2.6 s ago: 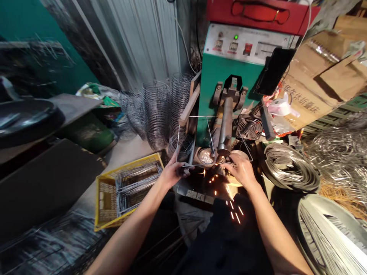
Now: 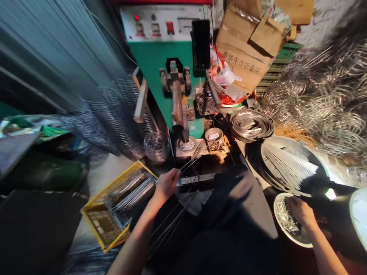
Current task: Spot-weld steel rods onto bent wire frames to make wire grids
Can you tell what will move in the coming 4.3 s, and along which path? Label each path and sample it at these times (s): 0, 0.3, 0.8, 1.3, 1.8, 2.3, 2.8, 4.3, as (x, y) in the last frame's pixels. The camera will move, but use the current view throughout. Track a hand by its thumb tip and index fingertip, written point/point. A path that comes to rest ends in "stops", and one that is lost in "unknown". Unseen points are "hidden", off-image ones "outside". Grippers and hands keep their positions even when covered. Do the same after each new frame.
rectangular wire frame: (192, 160) (194, 154) (189, 156) (179, 156) (178, 153) (179, 148) (178, 149) (186, 142)
left hand: (180, 172)/(181, 176) (186, 164)/(185, 167) (177, 173)/(179, 177) (169, 177)/(174, 180) (170, 173)/(176, 175) (171, 170)/(176, 171) (171, 167)/(176, 169) (171, 156)/(176, 160)
right hand: (288, 196)/(286, 199) (252, 167)/(250, 168) (201, 158)/(202, 159) (182, 155)/(186, 159) (182, 152)/(185, 157) (183, 149)/(186, 153) (182, 146)/(186, 150) (189, 143)/(192, 149)

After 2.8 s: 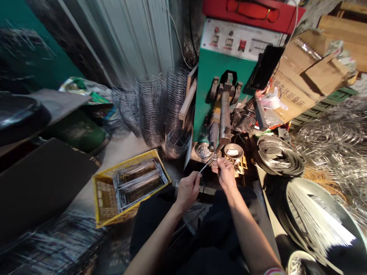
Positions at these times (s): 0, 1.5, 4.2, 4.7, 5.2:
rectangular wire frame: (212, 158) (220, 155) hidden hidden hidden
left hand: (200, 175)/(202, 178) (203, 163)/(205, 169) unknown
right hand: (217, 158)/(217, 163) (224, 157)/(223, 163) (321, 240)/(324, 245) (318, 243)/(318, 242) (316, 236)/(312, 227)

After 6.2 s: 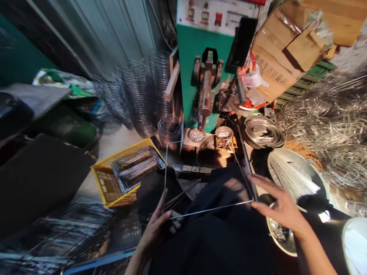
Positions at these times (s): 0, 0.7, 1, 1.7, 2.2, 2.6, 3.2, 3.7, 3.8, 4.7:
rectangular wire frame: (204, 176) (209, 175) (207, 174) (204, 171) (207, 172) (208, 170) (208, 168) (202, 138) (199, 127) (196, 112)
straight steel rod: (246, 162) (209, 170) (233, 168) (203, 170) (208, 171) (210, 170) (210, 168) (201, 138) (198, 127) (194, 108)
left hand: (174, 210)/(168, 191) (179, 206)/(171, 188) (178, 206)/(170, 187) (172, 208)/(165, 189) (175, 211)/(169, 189) (177, 209)/(170, 187) (178, 207)/(169, 188) (178, 170)/(169, 154) (177, 155)/(168, 142) (175, 132)/(168, 122)
right hand: (253, 201)/(248, 177) (218, 207)/(210, 187) (231, 197)/(228, 179) (213, 208)/(204, 188) (218, 211)/(207, 191) (221, 208)/(209, 188) (219, 206)/(210, 186) (209, 169)/(206, 153) (208, 153)/(207, 140) (207, 128)/(209, 121)

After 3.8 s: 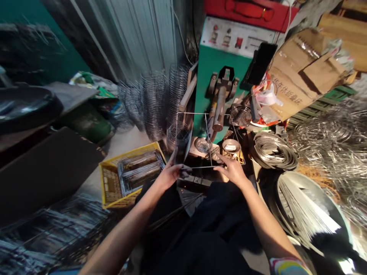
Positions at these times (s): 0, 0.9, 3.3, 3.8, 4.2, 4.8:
rectangular wire frame: (209, 140) (208, 122) (234, 171) (216, 158) (213, 152) (207, 145)
straight steel rod: (208, 140) (206, 121) hidden hidden hidden hidden
left hand: (184, 167)/(176, 150) (185, 142)/(179, 130) (204, 171)/(203, 173) (197, 166)/(194, 172) (195, 166)/(195, 172) (192, 164)/(193, 169)
right hand: (215, 168)/(215, 153) (217, 141)/(219, 134) (289, 228)/(287, 228) (260, 184)/(260, 188) (215, 156)/(214, 161) (210, 151)/(210, 155)

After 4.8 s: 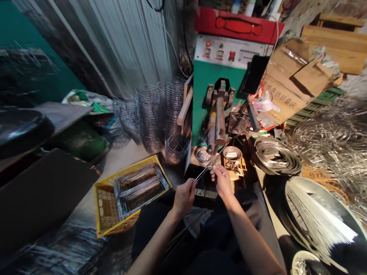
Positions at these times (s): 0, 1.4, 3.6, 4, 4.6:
rectangular wire frame: (211, 162) (210, 159) (117, 185) (132, 189) hidden
left hand: (196, 182)/(197, 187) (199, 176)/(199, 183) (96, 198)/(106, 198) unknown
right hand: (213, 166)/(213, 171) (215, 160)/(215, 165) (200, 224)/(202, 227) (202, 222)/(202, 223) (254, 198)/(253, 198)

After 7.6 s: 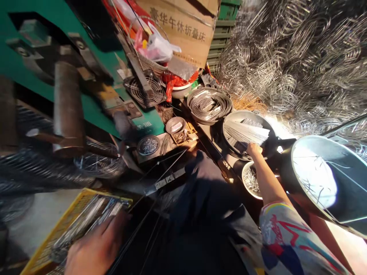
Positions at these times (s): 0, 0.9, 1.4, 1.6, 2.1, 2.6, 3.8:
rectangular wire frame: hidden (168, 219) (136, 216) (142, 216) (147, 216) (147, 202) (169, 198)
straight steel rod: hidden hidden (172, 192) (170, 192) (166, 205) (182, 178) (173, 190)

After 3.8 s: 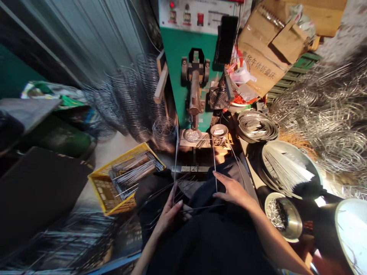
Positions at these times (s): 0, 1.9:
rectangular wire frame: (210, 170) (220, 186)
straight steel rod: (215, 167) (204, 179)
right hand: (216, 194)/(214, 172) (209, 209)/(203, 187)

